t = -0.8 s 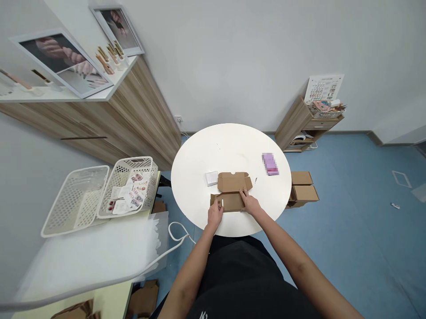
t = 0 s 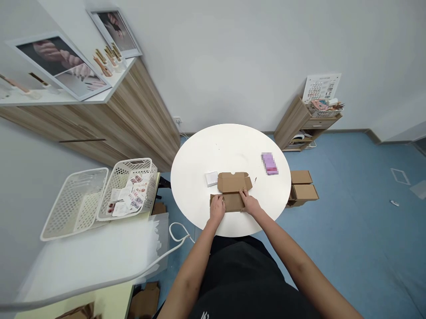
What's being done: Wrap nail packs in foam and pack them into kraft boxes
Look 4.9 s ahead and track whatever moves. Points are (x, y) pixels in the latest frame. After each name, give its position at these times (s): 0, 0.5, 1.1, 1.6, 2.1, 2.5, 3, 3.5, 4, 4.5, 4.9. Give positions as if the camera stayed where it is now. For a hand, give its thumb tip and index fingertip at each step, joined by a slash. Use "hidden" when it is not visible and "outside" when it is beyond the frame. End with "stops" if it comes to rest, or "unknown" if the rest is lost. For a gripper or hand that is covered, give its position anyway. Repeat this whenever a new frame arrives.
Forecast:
left hand: (222, 201)/(225, 197) (212, 203)/(211, 195) (217, 202)/(215, 196) (226, 201)/(222, 197) (223, 199)/(224, 194) (230, 204)/(227, 189) (231, 211)/(233, 192) (232, 209)/(233, 192) (232, 208)/(236, 189) (235, 210)/(240, 188) (235, 211)/(239, 191)
right hand: (242, 213)/(238, 191) (242, 212)/(239, 191) (242, 211)/(239, 190) (241, 212)/(240, 190) (240, 212)/(239, 189) (241, 213)/(239, 189) (247, 200)/(249, 188) (253, 202)/(255, 201) (252, 204)/(252, 200) (252, 200)/(250, 195) (246, 200)/(248, 187)

